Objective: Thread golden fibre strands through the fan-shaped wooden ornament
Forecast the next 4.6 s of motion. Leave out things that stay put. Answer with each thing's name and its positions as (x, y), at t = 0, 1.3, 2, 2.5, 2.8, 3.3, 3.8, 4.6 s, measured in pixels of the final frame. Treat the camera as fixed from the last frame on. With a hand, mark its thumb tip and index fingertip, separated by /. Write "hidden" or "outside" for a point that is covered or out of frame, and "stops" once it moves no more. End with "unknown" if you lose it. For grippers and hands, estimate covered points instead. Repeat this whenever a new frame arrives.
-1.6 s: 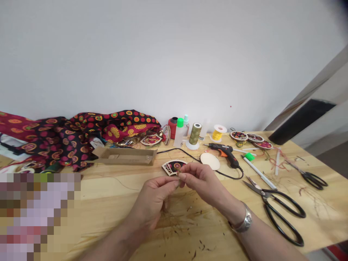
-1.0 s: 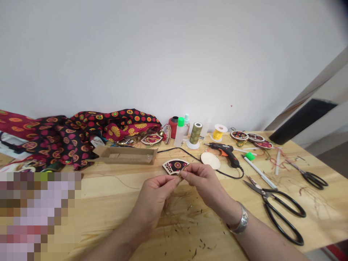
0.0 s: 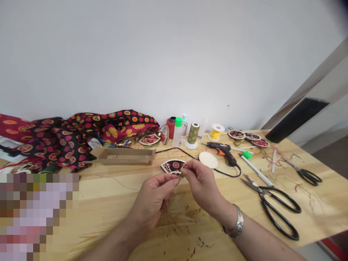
left hand: (179, 178)/(178, 182) (176, 190)/(181, 184) (174, 176)/(178, 167) (179, 182)/(182, 171) (179, 182)/(181, 173) (180, 181)/(181, 174) (180, 180)/(182, 178) (177, 181)/(179, 181)
right hand: (183, 169)/(184, 175) (183, 170)/(184, 174) (181, 176)/(180, 180) (181, 177)/(180, 181) (181, 176)/(180, 180) (180, 177)/(180, 181) (180, 176)/(181, 181) (178, 177)/(178, 182)

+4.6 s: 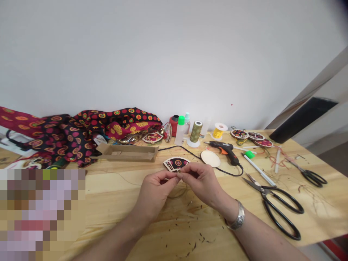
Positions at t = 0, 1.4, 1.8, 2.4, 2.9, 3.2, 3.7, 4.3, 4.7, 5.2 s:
left hand: (180, 177)/(182, 177) (173, 168)/(171, 171) (181, 175)/(181, 180) (184, 179)/(186, 180) (183, 176)/(185, 178) (182, 176)/(184, 180) (182, 179)/(185, 183) (179, 176)/(181, 181) (180, 177)/(177, 186) (179, 175)/(181, 174)
right hand: (181, 174)/(180, 179) (188, 173)/(182, 182) (176, 175)/(173, 174) (181, 171)/(182, 178) (182, 170)/(183, 177) (182, 170)/(182, 177) (182, 171)/(183, 180) (179, 174)/(181, 178) (180, 173)/(183, 178) (185, 167)/(185, 172)

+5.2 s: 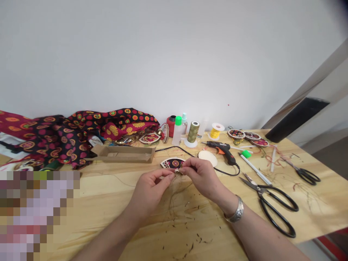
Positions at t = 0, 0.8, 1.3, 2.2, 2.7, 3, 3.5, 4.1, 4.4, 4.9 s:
bunch of golden fibre strands: (178, 175) (178, 175) (181, 179) (203, 157) (178, 181) (178, 179) (177, 179) (178, 179) (176, 174) (166, 180)
left hand: (175, 176)/(178, 175) (173, 172)/(175, 172) (183, 185)/(183, 191) (165, 174)/(167, 179) (178, 185)/(178, 164) (176, 179)/(182, 175) (177, 178)/(180, 178) (177, 180)/(178, 183) (172, 172)/(172, 175) (168, 168)/(169, 173)
right hand: (182, 168)/(182, 172) (183, 168)/(182, 172) (179, 171)/(183, 174) (201, 147)/(204, 152) (178, 175)/(181, 181) (178, 173)/(181, 179) (176, 174)/(181, 178) (176, 175)/(181, 178) (180, 167)/(179, 176) (171, 196)/(169, 200)

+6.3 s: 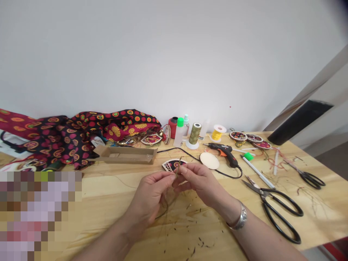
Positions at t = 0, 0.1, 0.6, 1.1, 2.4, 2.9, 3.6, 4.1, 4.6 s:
bunch of golden fibre strands: (175, 181) (175, 182) (174, 181) (177, 178) (180, 179) (183, 181) (189, 193) (183, 215) (191, 233)
left hand: (178, 176)/(179, 177) (178, 177)/(178, 177) (176, 176)/(179, 177) (178, 178)/(178, 182) (180, 182)/(182, 185) (179, 186)/(184, 187) (180, 186)/(182, 160) (178, 210)/(184, 181) (186, 226)/(192, 222)
right hand: (181, 168)/(176, 176) (178, 173)/(175, 177) (176, 175)/(174, 177) (178, 175)/(180, 178) (182, 173)/(182, 176) (185, 167)/(188, 172) (186, 174)/(191, 180) (180, 196)/(183, 201) (185, 215)/(190, 218)

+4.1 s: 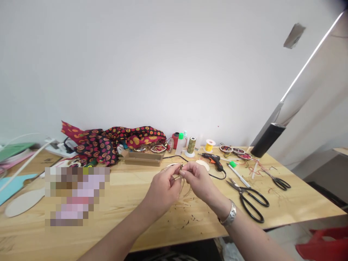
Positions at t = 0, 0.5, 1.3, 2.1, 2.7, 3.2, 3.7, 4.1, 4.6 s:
bunch of golden fibre strands: (182, 181) (185, 185) (181, 168) (178, 170) (177, 169) (180, 172) stops
left hand: (179, 178)/(183, 166) (183, 180)/(186, 183) (179, 164)/(178, 167) (177, 166)/(176, 169) (176, 165)/(173, 169) (181, 170)/(182, 173) stops
right hand: (180, 171)/(182, 174) (183, 176)/(185, 179) (178, 161)/(181, 164) (182, 164)/(184, 171) (180, 166)/(178, 168) (180, 164)/(181, 167) (181, 164)/(179, 168) (182, 164)/(183, 170) (180, 163)/(182, 168)

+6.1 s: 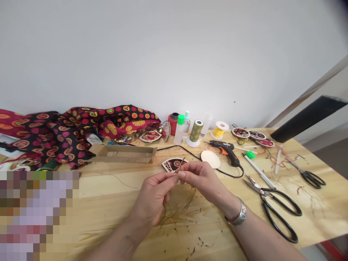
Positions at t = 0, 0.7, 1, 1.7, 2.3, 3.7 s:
bunch of golden fibre strands: (179, 178) (181, 176) (181, 175) (189, 171) (182, 183) (182, 183)
left hand: (179, 177)/(181, 180) (179, 177)/(182, 175) (175, 175)/(178, 175) (176, 181)/(179, 181) (182, 188)/(185, 170) (180, 180)/(180, 183)
right hand: (179, 173)/(178, 177) (182, 170)/(185, 173) (183, 169)/(185, 172) (186, 164)/(191, 169) (180, 177)/(184, 182) (179, 179)/(183, 179)

